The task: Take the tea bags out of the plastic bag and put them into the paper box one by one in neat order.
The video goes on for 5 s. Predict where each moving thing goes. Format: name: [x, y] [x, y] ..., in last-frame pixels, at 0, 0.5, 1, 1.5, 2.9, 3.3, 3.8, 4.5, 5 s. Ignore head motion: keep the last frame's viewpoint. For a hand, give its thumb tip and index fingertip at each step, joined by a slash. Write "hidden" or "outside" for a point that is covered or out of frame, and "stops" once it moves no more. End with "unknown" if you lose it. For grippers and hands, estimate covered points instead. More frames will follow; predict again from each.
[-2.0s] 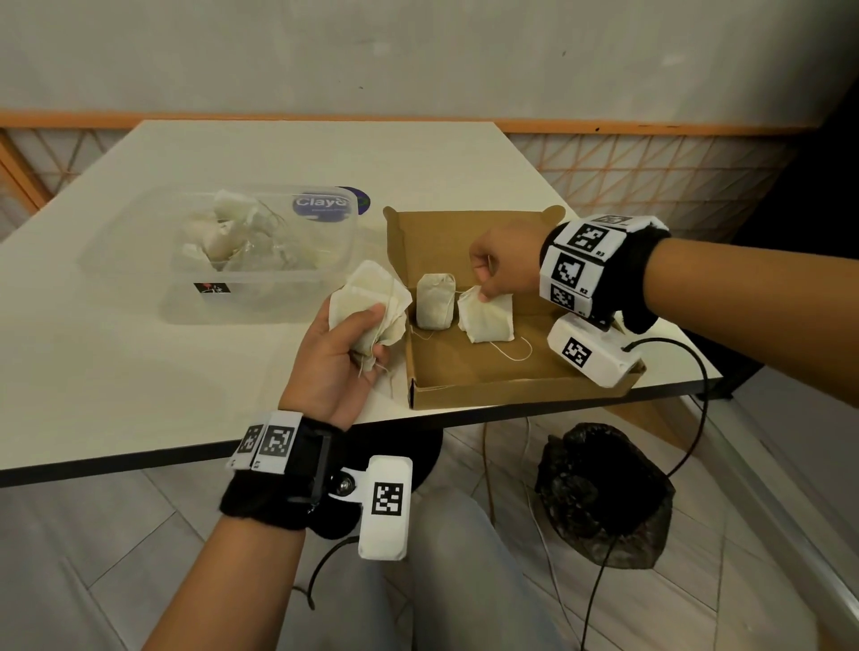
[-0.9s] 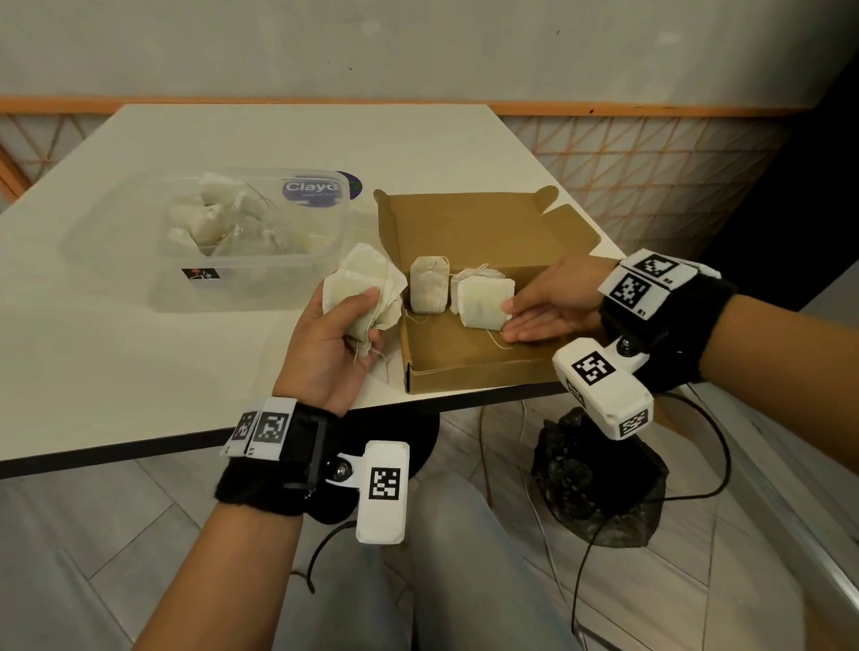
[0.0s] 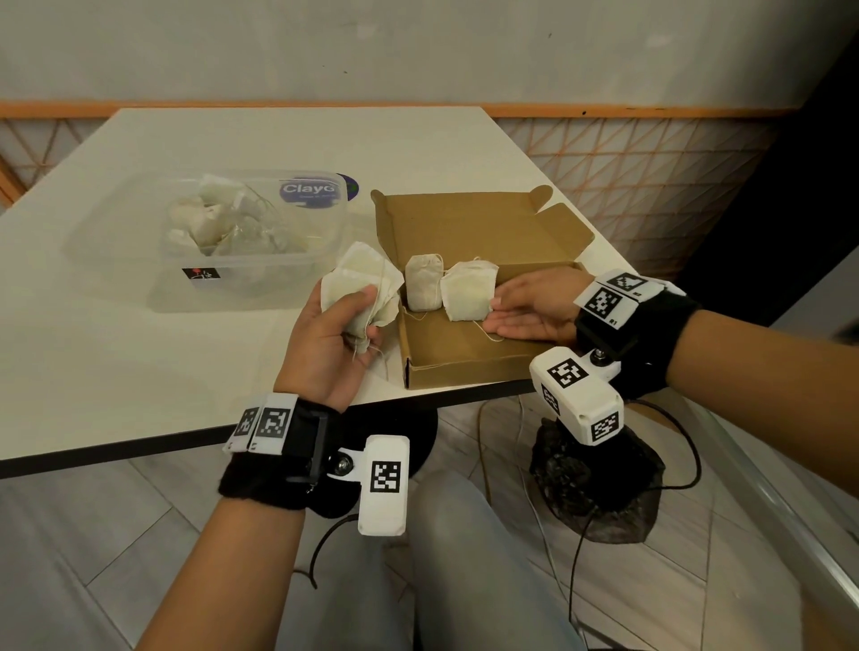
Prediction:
bunch of white tea bags: [362, 287] [364, 288] [369, 287] [368, 308] [358, 298] [359, 297] [360, 297] [367, 294] [376, 315]
white tea bag: [468, 293] [445, 290] [445, 290] [445, 290] [445, 290] [445, 290] hidden hidden hidden
white tea bag: hidden hidden [367, 269] [364, 288] [481, 296] [480, 295] [459, 302] [452, 289] [452, 289]
white tea bag: hidden hidden hidden hidden [354, 282] [356, 283] [356, 284] [366, 281] [385, 261]
left hand: [375, 290]/[365, 265] [376, 284]/[357, 259] [362, 288]/[360, 264] [342, 270]/[358, 267] [337, 274]/[350, 269] [340, 273]/[349, 269] [339, 275]/[351, 271] [345, 271]/[353, 271] [373, 280]/[370, 269]
right hand: [494, 302]/[489, 299] [427, 260]/[443, 250] [378, 242]/[384, 230] [368, 272]/[370, 266] [505, 254]/[511, 246] [487, 304]/[498, 304] [474, 300]/[511, 317] [455, 235]/[476, 229] [401, 242]/[403, 241]

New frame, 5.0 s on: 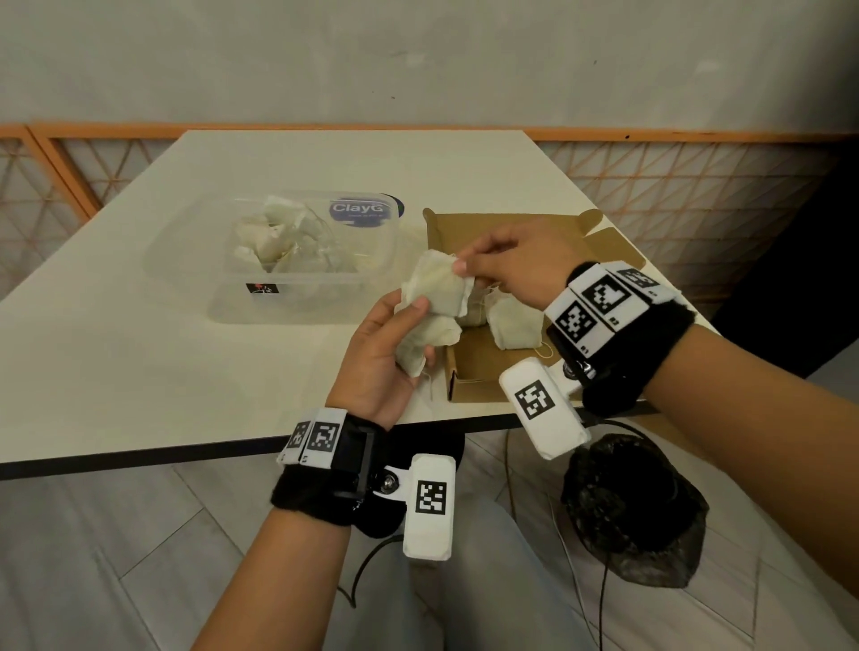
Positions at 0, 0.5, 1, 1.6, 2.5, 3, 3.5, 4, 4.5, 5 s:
bunch of white tea bags: [427, 336] [415, 324] [416, 324] [420, 326] [420, 323] [421, 326] [421, 326] [419, 322] [411, 319] [409, 318]
white tea bag: [438, 283] [527, 282] [524, 336] [524, 334] [514, 337] [526, 333] stops
white tea bag: hidden hidden hidden hidden hidden hidden hidden hidden [414, 321] [456, 302]
left hand: [426, 301]/[423, 290] [410, 295]/[407, 294] [409, 295]/[408, 294] [413, 298]/[411, 298] [412, 295]/[412, 295] [414, 296]/[414, 295] [414, 297]/[412, 299] [410, 291]/[411, 297] [406, 295]/[413, 282] [430, 311]/[411, 293]
right hand: [453, 265]/[455, 264] [542, 268]/[536, 262] [535, 319]/[528, 314] [533, 345]/[547, 347] [512, 315]/[467, 311] [518, 300]/[505, 297] [545, 337]/[550, 337] [547, 306]/[550, 308] [426, 318]/[444, 321] [449, 272]/[461, 273]

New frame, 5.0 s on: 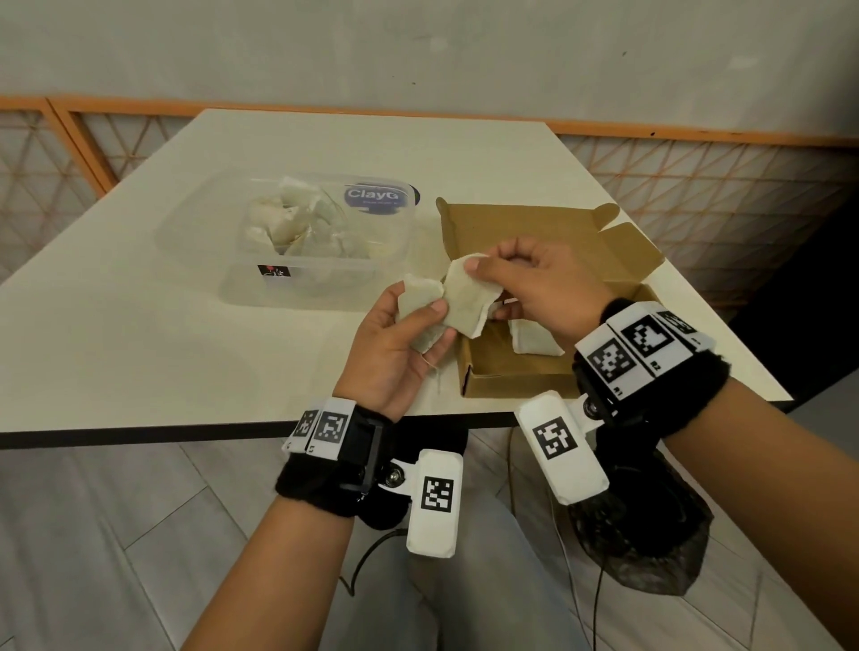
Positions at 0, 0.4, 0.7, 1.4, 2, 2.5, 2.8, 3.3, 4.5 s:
bunch of white tea bags: [421, 309] [425, 307] [427, 307] [427, 308] [428, 307] [427, 307] [428, 308] [429, 318] [433, 338]
white tea bag: [471, 294] [564, 276] [607, 309] [593, 304] [590, 303] [585, 298] [588, 293] [594, 282] [594, 282]
white tea bag: hidden hidden hidden hidden hidden hidden [431, 311] [436, 283] [468, 298]
left hand: [443, 302]/[425, 283] [437, 299]/[420, 285] [438, 300]/[422, 282] [438, 300]/[425, 281] [438, 300]/[423, 282] [437, 299]/[421, 282] [413, 283]/[423, 274] [416, 270]/[439, 269] [444, 296]/[447, 307]
right hand: [465, 263]/[477, 265] [561, 264]/[558, 250] [601, 292]/[600, 290] [588, 286]/[581, 268] [588, 295]/[588, 269] [574, 276]/[574, 259] [461, 276]/[478, 269] [444, 270]/[444, 268] [458, 279]/[455, 276]

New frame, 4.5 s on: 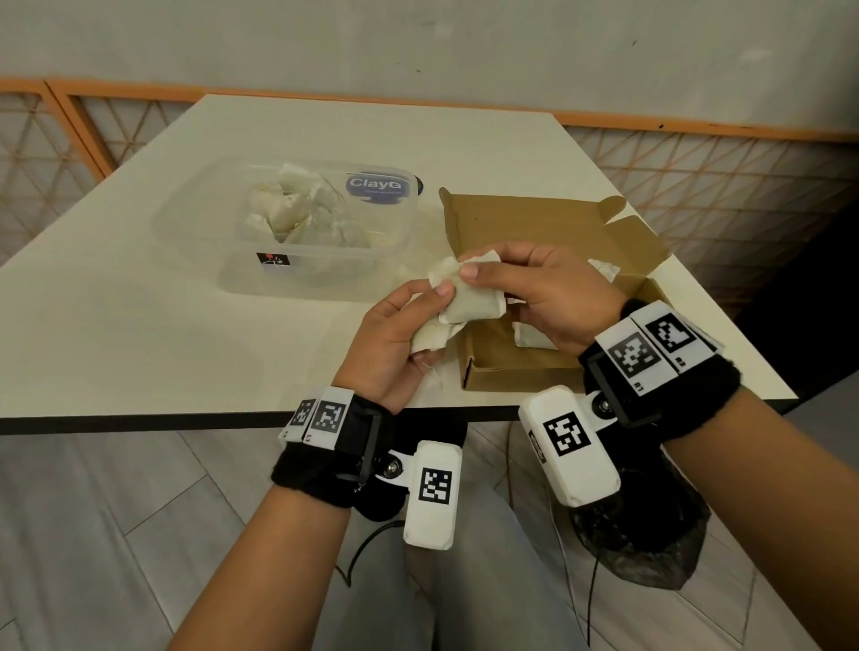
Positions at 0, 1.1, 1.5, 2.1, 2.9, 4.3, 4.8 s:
bunch of white tea bags: [434, 329] [390, 303] [392, 304] [393, 303] [395, 305] [445, 282] [488, 279]
white tea bag: [470, 289] [593, 301] [556, 335] [545, 321] [544, 333] [525, 343] [525, 343]
left hand: [446, 287]/[449, 298] [391, 274]/[395, 261] [393, 274]/[398, 261] [395, 271]/[399, 260] [389, 271]/[401, 264] [437, 263]/[437, 261] [509, 245]/[509, 247]
right hand: [461, 269]/[457, 267] [596, 290]/[592, 278] [562, 317]/[561, 310] [567, 308]/[571, 305] [537, 316]/[538, 306] [446, 312]/[457, 290] [524, 270]/[518, 245]

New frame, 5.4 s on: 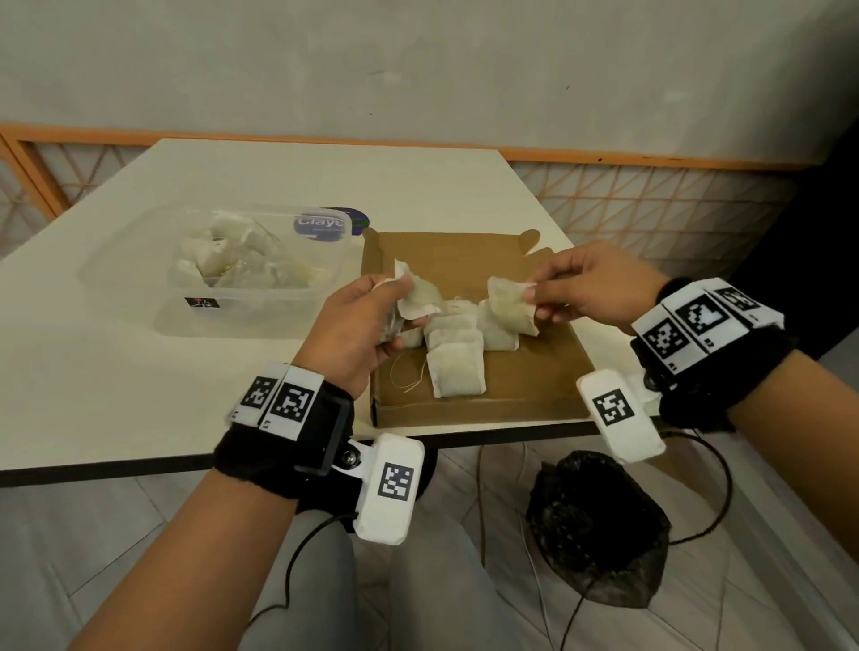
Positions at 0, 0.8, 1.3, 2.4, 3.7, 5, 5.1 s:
bunch of white tea bags: [409, 298] [407, 302] [405, 302] [344, 297] [411, 308] hidden hidden
white tea bag: [511, 306] [505, 324] [500, 320] [500, 320] hidden hidden hidden
white tea bag: [419, 294] [415, 291] [406, 288] [514, 364] hidden hidden hidden
left hand: [410, 276]/[410, 284] [411, 278]/[412, 285] [413, 279]/[414, 286] [376, 279]/[366, 275] [416, 301]/[430, 282] [423, 289]/[442, 294] [453, 282]/[461, 301]
right hand: [524, 295]/[525, 298] [513, 316]/[515, 302] [489, 280]/[503, 263] [515, 344]/[515, 342] [403, 322]/[418, 305] [488, 295]/[495, 288] [482, 302]/[481, 291]

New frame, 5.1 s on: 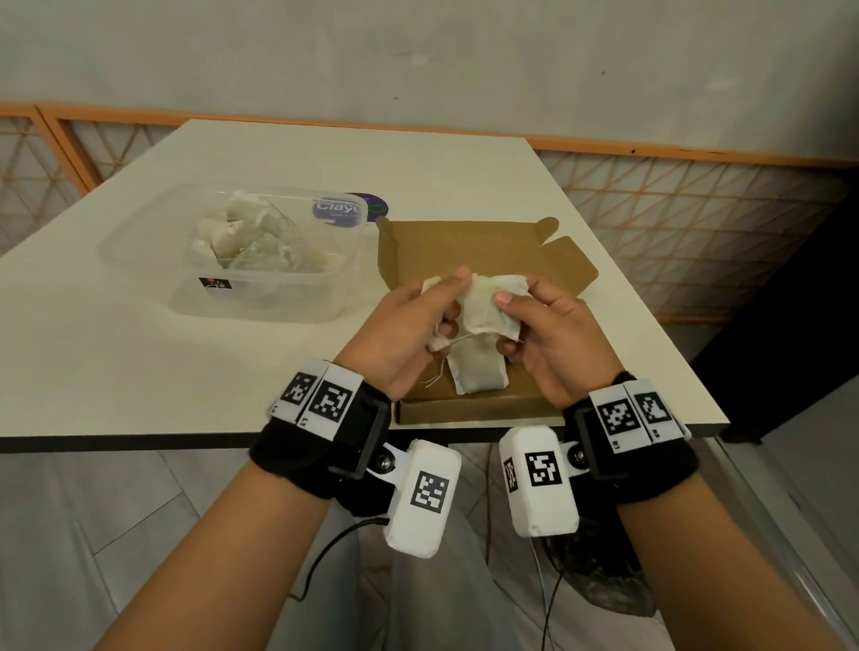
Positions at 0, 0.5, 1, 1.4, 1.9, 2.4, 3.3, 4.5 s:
white tea bag: [491, 305] [474, 286] [466, 271] [475, 311] [486, 371] [483, 372] stops
white tea bag: [436, 311] [424, 294] [420, 302] [398, 316] [374, 331] [385, 323] [408, 306] [460, 274]
left hand: [466, 273]/[473, 293] [449, 290]/[450, 287] [452, 281]/[449, 279] [443, 282]/[443, 282] [414, 334]/[402, 298] [393, 311]/[399, 312] [392, 269]/[425, 283] [405, 261]/[405, 260]
right hand: [495, 295]/[494, 284] [523, 268]/[514, 260] [493, 257]/[490, 255] [487, 284]/[484, 282] [481, 351]/[481, 347] [389, 373]/[403, 362] [430, 292]/[425, 285] [466, 261]/[468, 256]

